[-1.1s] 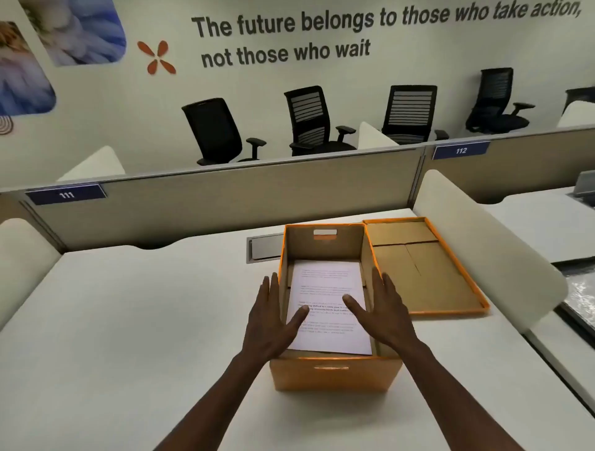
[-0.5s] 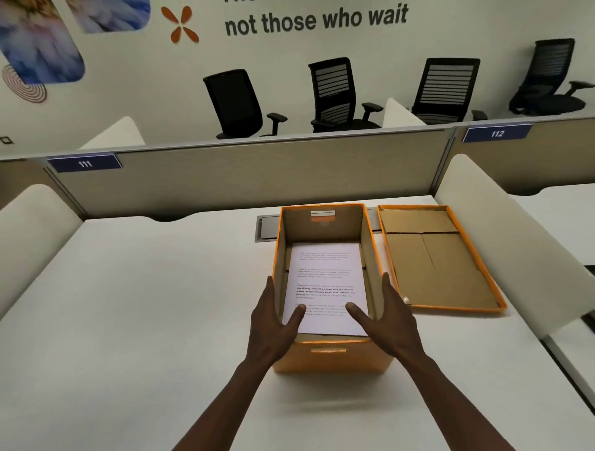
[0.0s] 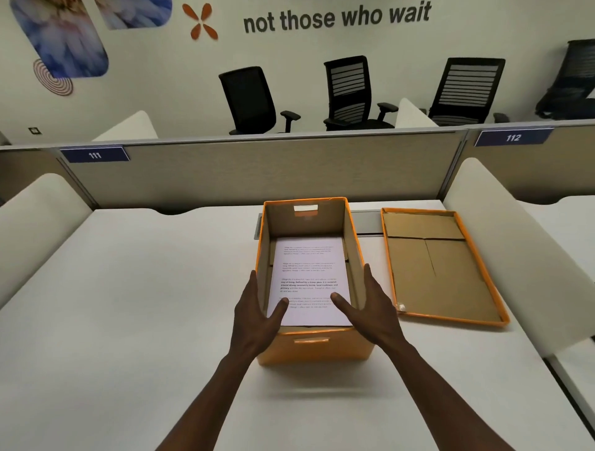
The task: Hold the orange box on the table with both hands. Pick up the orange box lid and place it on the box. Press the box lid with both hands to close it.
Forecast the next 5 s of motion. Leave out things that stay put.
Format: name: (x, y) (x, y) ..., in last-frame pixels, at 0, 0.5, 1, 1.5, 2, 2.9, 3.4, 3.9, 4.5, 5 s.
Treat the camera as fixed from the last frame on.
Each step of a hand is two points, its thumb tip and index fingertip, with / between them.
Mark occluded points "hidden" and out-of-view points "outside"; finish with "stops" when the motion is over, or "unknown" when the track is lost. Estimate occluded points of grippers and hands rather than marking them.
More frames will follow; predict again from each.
orange cardboard box: (311, 285) (308, 300) stops
orange box lid: (440, 265) (440, 265) (442, 275) (445, 270) (486, 227) (357, 190) (307, 265) stops
left hand: (288, 299)/(253, 271) (300, 298)/(275, 271) (409, 308)/(406, 284) (420, 303)/(420, 299) (455, 316)/(449, 283) (274, 262)/(279, 236) (260, 299)/(248, 284) (263, 293)/(257, 282) (267, 292)/(247, 270) (267, 274)/(247, 255)
right hand: (332, 296)/(366, 264) (398, 308)/(409, 296) (427, 327)/(423, 321) (451, 324)/(453, 315) (458, 244)/(467, 238) (464, 226)/(476, 196) (364, 272)/(368, 252) (361, 277)/(368, 260) (361, 274)/(367, 258) (354, 273)/(371, 253)

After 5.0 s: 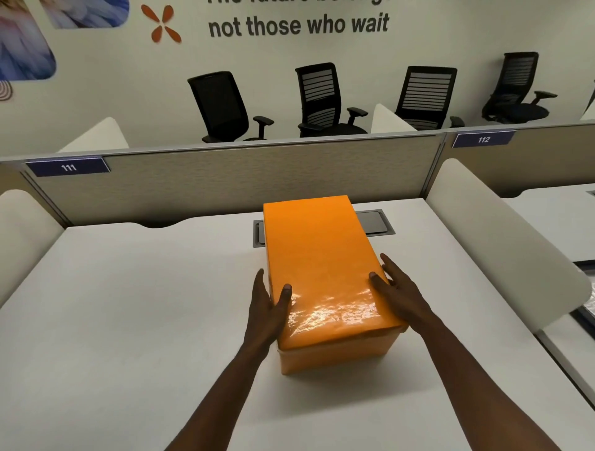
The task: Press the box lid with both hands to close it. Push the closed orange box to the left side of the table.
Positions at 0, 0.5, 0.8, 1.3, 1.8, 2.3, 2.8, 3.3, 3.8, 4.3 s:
orange cardboard box: (328, 305) (328, 305) (328, 305) (328, 305) (328, 305) (327, 300) (245, 292) (63, 299) (21, 301) (16, 302)
orange box lid: (324, 266) (323, 265) (323, 265) (324, 265) (324, 265) (323, 264) (237, 258) (47, 269) (5, 271) outside
left hand: (291, 281)/(264, 264) (299, 254)/(273, 235) (300, 255)/(273, 235) (299, 282)/(266, 262) (300, 313)/(271, 292) (295, 319)/(267, 299) (186, 319)/(169, 300) outside outside outside
right hand: (371, 272)/(382, 253) (344, 266)/(360, 242) (344, 265)/(359, 241) (366, 287)/(383, 261) (376, 309)/(386, 285) (369, 317)/(375, 295) (276, 307)/(289, 283) (68, 322)/(113, 294) (3, 324)/(60, 298) outside/(47, 289)

